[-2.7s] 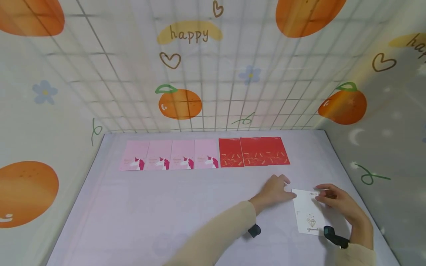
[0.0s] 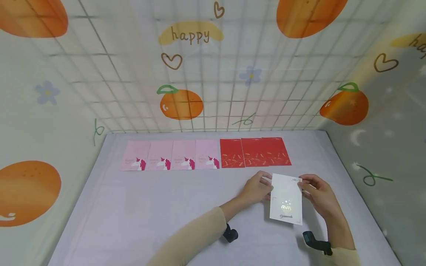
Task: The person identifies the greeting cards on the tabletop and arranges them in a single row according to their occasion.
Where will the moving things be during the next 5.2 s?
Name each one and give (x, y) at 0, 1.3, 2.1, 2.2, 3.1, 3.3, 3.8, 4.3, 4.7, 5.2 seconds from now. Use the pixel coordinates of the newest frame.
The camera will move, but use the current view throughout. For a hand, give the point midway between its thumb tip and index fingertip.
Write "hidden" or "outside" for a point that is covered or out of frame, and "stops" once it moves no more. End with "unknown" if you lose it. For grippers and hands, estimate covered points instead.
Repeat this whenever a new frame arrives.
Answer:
white greeting card with gold diamond: (286, 199) (226, 202) (212, 208) (212, 207) (205, 196) (204, 195) (206, 191) (209, 187) (211, 185) (212, 183)
left hand: (271, 183) (210, 188) (195, 195) (194, 195) (186, 185) (186, 185) (189, 186) (195, 192) (196, 194) (198, 191)
right hand: (296, 179) (235, 180) (218, 184) (218, 184) (217, 196) (217, 196) (219, 193) (221, 190) (223, 189) (225, 189)

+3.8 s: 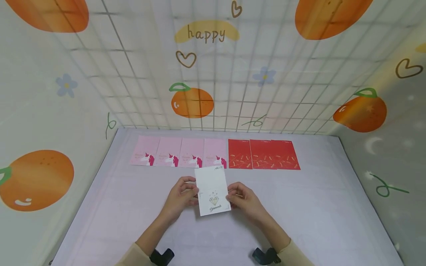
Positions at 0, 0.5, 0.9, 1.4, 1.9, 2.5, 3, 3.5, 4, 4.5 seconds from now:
white greeting card with gold diamond: (212, 190) (215, 186) (217, 185) (219, 183) (236, 180) (258, 177) (271, 176) (287, 167) (307, 154) (310, 151)
left hand: (196, 184) (201, 191) (203, 192) (205, 190) (222, 185) (244, 182) (257, 180) (262, 179) (261, 181) (255, 179)
right hand: (225, 193) (228, 190) (230, 189) (232, 190) (248, 186) (268, 185) (282, 183) (300, 174) (319, 160) (322, 156)

